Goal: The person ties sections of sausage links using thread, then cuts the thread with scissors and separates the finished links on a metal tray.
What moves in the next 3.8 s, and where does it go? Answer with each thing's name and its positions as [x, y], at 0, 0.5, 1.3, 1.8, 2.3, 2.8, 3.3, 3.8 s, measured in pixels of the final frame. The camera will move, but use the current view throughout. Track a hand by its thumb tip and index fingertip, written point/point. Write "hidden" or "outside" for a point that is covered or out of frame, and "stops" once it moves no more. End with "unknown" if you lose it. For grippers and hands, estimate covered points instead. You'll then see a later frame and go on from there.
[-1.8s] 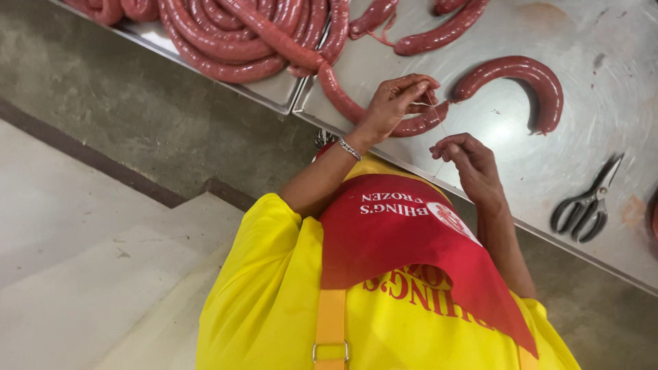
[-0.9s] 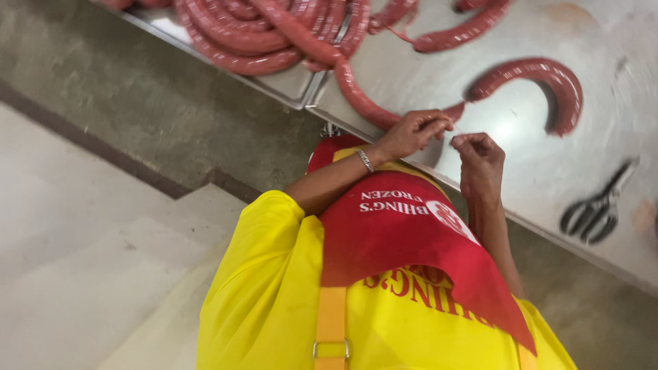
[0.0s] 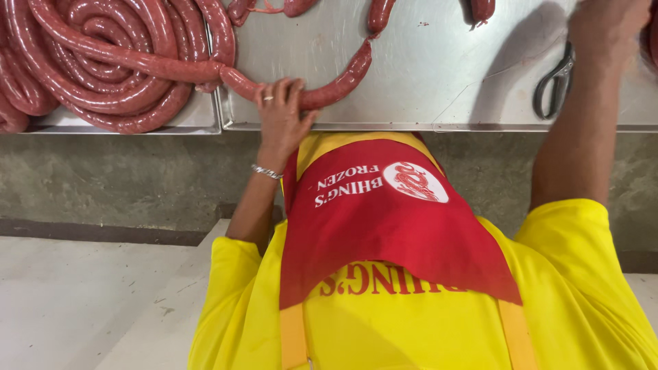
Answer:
long coiled sausage rope: [195, 71] [232, 98] [221, 112] [236, 85] [226, 78] [224, 74] [219, 66] [206, 63]
pair of tied sausage links: [368, 43] [384, 26] [430, 19] [426, 19] [423, 37] [430, 65] [430, 70] [452, 69]
left hand: [320, 111]/[306, 79] [370, 107]/[356, 97] [328, 116]/[325, 94] [304, 93]/[306, 88] [304, 11]/[320, 36] [264, 57]/[284, 76] [222, 46]/[256, 64] [191, 38]/[235, 51]

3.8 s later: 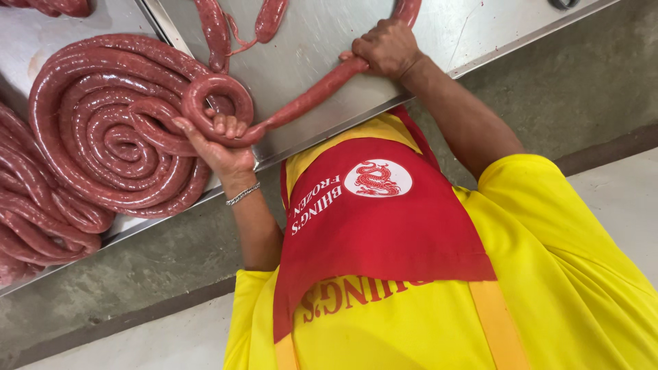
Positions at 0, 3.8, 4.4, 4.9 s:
long coiled sausage rope: [183, 144] [241, 125] [231, 133] [234, 135]
pair of tied sausage links: [405, 12] [303, 25] [293, 32] [300, 29]
left hand: [170, 125]/[208, 115] [304, 73]/[327, 77] [298, 70]/[320, 75] [306, 66]/[325, 69]
right hand: [346, 59]/[366, 55] outside unknown

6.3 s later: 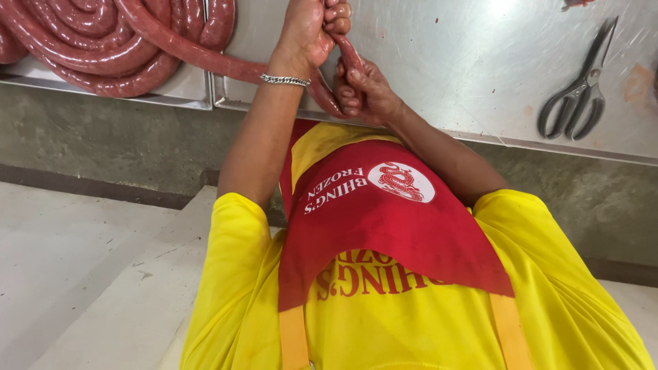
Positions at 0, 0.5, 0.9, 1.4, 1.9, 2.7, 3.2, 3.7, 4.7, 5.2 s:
long coiled sausage rope: [231, 68] [238, 69] [246, 70] [237, 90] [225, 95] [238, 85] [232, 69] [224, 87] [216, 80] [206, 73]
pair of tied sausage links: hidden hidden [334, 10] [341, 15] [325, 13] outside outside [333, 12] outside outside
thin white thread: [445, 113] [445, 113] [445, 113] [402, 80] [580, 141] [608, 137] [629, 134] [492, 110] [459, 115] [463, 92]
left hand: outside/[326, 1] [317, 0]/[339, 19] [319, 15]/[344, 39] [341, 35]/[350, 54] [326, 21]/[333, 52] [332, 52]/[338, 63] [347, 64]/[350, 74] [333, 59]/[335, 70] [330, 55]/[332, 66] [335, 62]/[338, 77]
right hand: [355, 67]/[339, 64] [330, 69]/[337, 73] [352, 52]/[360, 13] [439, 102]/[439, 87] outside/[651, 156] [622, 123]/[613, 112] [382, 11]/outside [510, 139]/[541, 116] [546, 146]/[542, 144] [542, 160]/[533, 163]

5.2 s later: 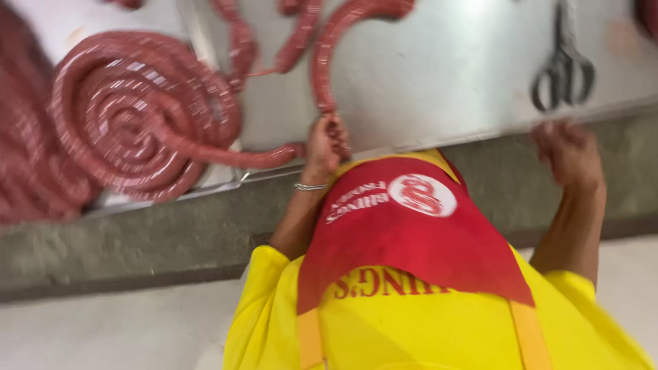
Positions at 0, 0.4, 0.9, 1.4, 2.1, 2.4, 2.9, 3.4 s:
black-handled scissors: [562, 62] [562, 62] [562, 62] [562, 62] [562, 62] [562, 62] [526, 86] [366, 121]
long coiled sausage rope: [234, 157] [250, 160] [261, 151] [255, 164] [242, 168] [237, 167] [241, 154] [236, 157]
pair of tied sausage links: [339, 23] [339, 35] [367, 23] [356, 13] [317, 77] [306, 64] [310, 64] [314, 90]
thin white thread: [450, 98] [448, 83] [587, 103] [411, 120] [470, 155] [500, 142] hidden hidden
left hand: [330, 114]/[336, 124] [347, 122]/[357, 130] [345, 122]/[352, 131] [343, 101]/[350, 104] [335, 110]/[335, 104] [323, 111]/[329, 108] [317, 107]/[323, 99] [321, 113]/[329, 115]
right hand: [556, 128]/[549, 135] [512, 47]/outside [376, 110]/[336, 81] [458, 141]/[446, 123] [547, 165]/[557, 174] [586, 106]/[600, 100] [508, 97]/[508, 84] [398, 130]/[387, 133]

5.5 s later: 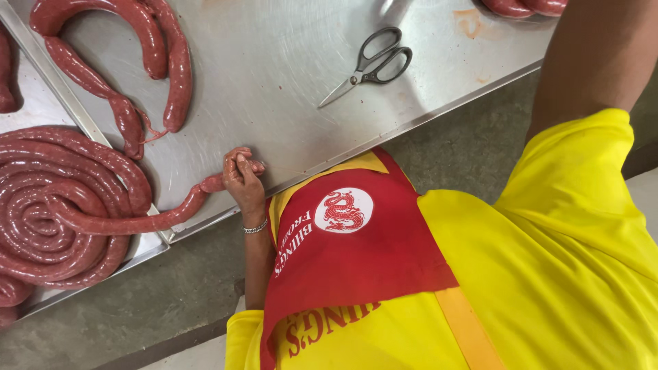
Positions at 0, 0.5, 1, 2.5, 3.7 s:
long coiled sausage rope: [152, 223] [150, 220] [156, 216] [176, 204] [201, 199]
left hand: [240, 155]/[247, 152] [244, 153]/[250, 151] [269, 155]/[275, 152] [288, 144]/[284, 135] [297, 132]/[294, 121]

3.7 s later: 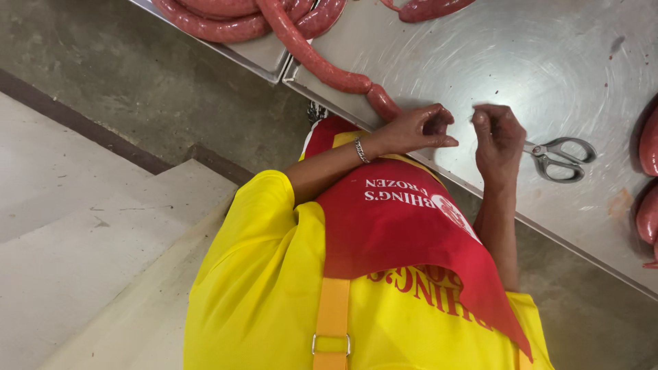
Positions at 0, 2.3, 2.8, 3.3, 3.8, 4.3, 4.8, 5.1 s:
black-handled scissors: [551, 155] [475, 133] [549, 179] [612, 185] stops
long coiled sausage rope: [319, 68] hidden hidden [345, 74] stops
thin white thread: [463, 120] hidden hidden [491, 133] [467, 127] [486, 122] [476, 139] [495, 126]
right hand: [466, 121]/[467, 119] [442, 151]/[469, 139] [522, 193]/[538, 190] [482, 155]/[490, 137] [520, 127]/[506, 130] [496, 142]/[499, 108] [477, 139]/[481, 146] [525, 145]/[534, 127]

